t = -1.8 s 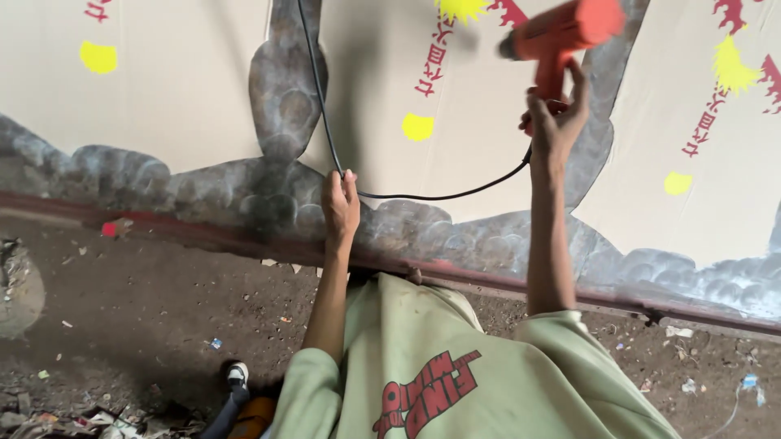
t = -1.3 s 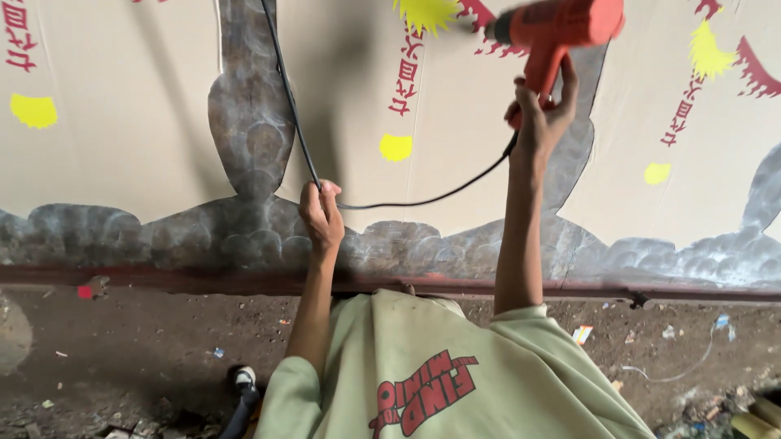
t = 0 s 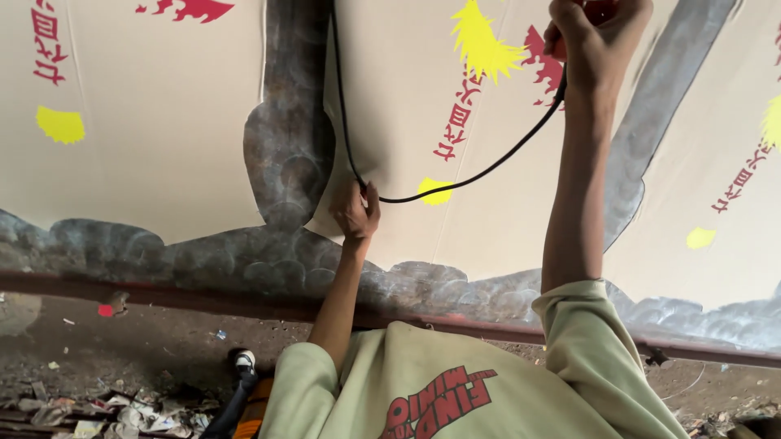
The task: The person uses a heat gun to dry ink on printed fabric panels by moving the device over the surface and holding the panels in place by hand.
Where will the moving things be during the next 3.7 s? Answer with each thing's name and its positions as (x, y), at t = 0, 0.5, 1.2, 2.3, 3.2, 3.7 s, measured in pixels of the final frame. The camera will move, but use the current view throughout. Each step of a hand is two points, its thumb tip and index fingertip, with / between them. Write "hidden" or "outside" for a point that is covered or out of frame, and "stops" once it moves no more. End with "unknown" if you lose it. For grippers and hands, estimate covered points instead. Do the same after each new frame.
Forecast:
orange heat gun: (596, 10) (509, 13) outside (584, 188) (526, 75) (506, 107)
left hand: (370, 181)/(365, 194) (368, 179)/(363, 194) (367, 183)/(360, 200) (349, 180)/(345, 196) (359, 199)/(346, 216) (357, 197)/(350, 207)
right hand: outside/(569, 7) outside outside (546, 228)/(585, 209) (504, 107)/(548, 60) (502, 184)/(520, 129)

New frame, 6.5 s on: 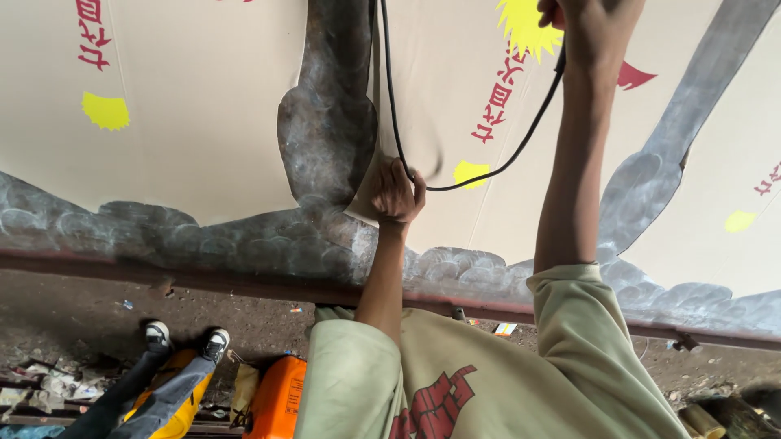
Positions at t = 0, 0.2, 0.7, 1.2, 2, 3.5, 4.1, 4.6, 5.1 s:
orange heat gun: (556, 15) (597, 20) (567, 129) (612, 267) (494, 121) (591, 93) (651, 96) (601, 79) (546, 31)
left hand: (415, 172)/(399, 161) (412, 172)/(399, 161) (398, 174)/(385, 160) (400, 217)/(398, 212) (356, 190)/(352, 165) (369, 192)/(355, 186) (372, 193)/(356, 187) (372, 191)/(359, 189) (381, 194)/(362, 190)
right hand: outside (578, 20)/(578, 10) (548, 205)/(586, 149) (576, 309)/(604, 290) (483, 177)/(512, 126) (564, 104)/(621, 66) (600, 131)/(672, 112) (569, 108)/(626, 74) outside/(555, 26)

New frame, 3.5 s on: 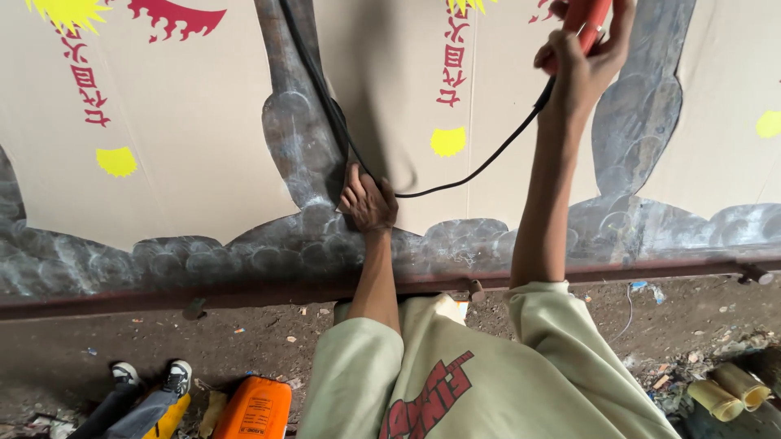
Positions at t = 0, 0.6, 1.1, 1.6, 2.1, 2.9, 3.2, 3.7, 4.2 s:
orange heat gun: (586, 17) (665, 2) outside outside outside outside outside (627, 76) (661, 72)
left hand: (383, 179)/(369, 176) (385, 179)/(370, 177) (385, 178)/(374, 178) (395, 179)/(377, 179) (403, 179)/(384, 173) (402, 176)/(386, 173) (398, 173)/(381, 163) (377, 165)/(374, 158) (396, 169)/(397, 169)
right hand: (559, 38)/outside (613, 58)/(695, 13) (565, 41)/outside outside unknown

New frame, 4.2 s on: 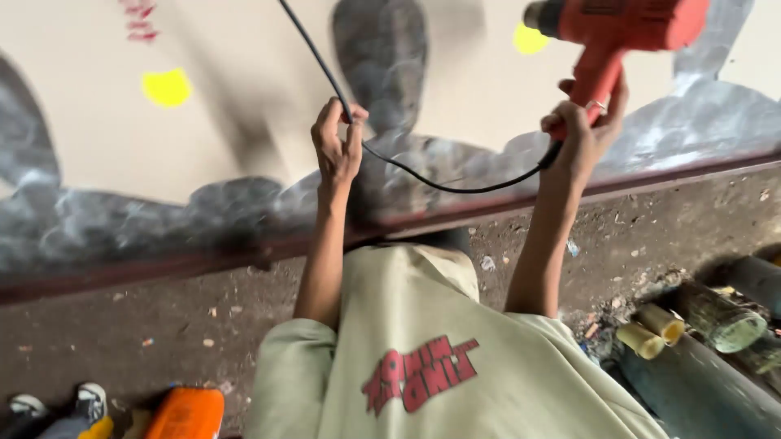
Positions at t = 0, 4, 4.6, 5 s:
orange heat gun: (613, 27) outside outside (539, 73)
left hand: (356, 123)/(357, 123) (352, 128)/(339, 130) (349, 130)/(338, 130) (323, 123)/(318, 132)
right hand: (565, 118)/(614, 75) outside (495, 7)/outside (531, 152)/(554, 103)

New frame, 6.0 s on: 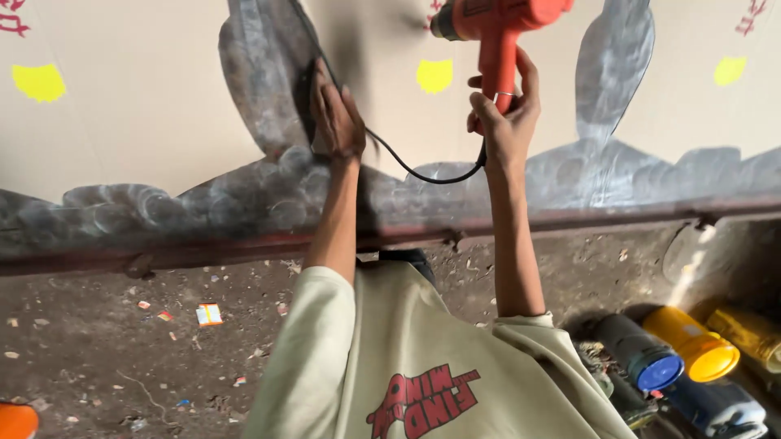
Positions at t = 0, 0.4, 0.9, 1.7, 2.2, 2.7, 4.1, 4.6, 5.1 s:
orange heat gun: (498, 22) (520, 4) (510, 40) outside outside outside hidden outside outside
left hand: (344, 88)/(331, 73) (343, 108)/(335, 108) (340, 106)/(332, 102) (347, 99)/(337, 97) (343, 102)/(331, 99) (340, 99)/(327, 93) (357, 100)/(344, 99) (352, 99)/(341, 99) (346, 89)/(335, 77)
right hand: (475, 98)/(510, 47) (495, 29)/outside (489, 126)/(525, 71) outside (599, 24)/outside (569, 50)/(621, 4) unknown

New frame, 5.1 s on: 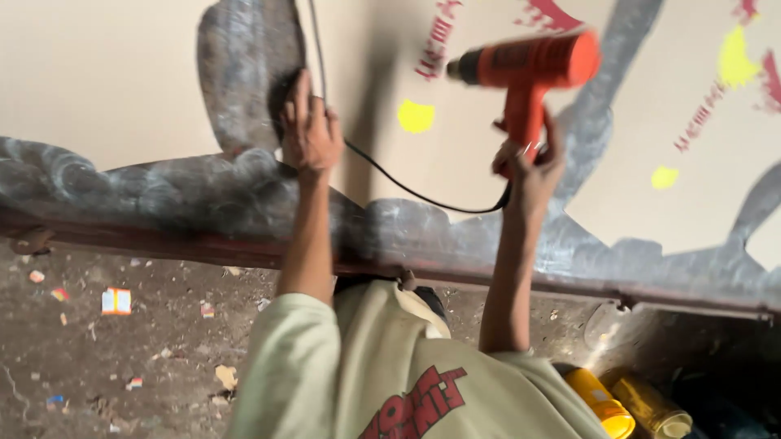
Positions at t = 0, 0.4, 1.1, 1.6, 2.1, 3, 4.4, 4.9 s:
orange heat gun: (527, 68) (559, 175) (557, 146) (534, 94) (557, 88) (595, 87) (601, 37) (595, 4)
left hand: (329, 112)/(320, 100) (344, 127)/(342, 122) (337, 119)/(339, 129) (344, 142)/(342, 151) (355, 154)/(348, 162) (360, 157)/(344, 156) (374, 160)/(360, 159) (379, 161)/(365, 158)
right hand: (510, 147)/(540, 102) (537, 219)/(550, 200) (522, 184)/(555, 164) (506, 151)/(540, 110) (531, 130)/(573, 90) (570, 98)/(626, 65) (599, 7)/(611, 17) outside

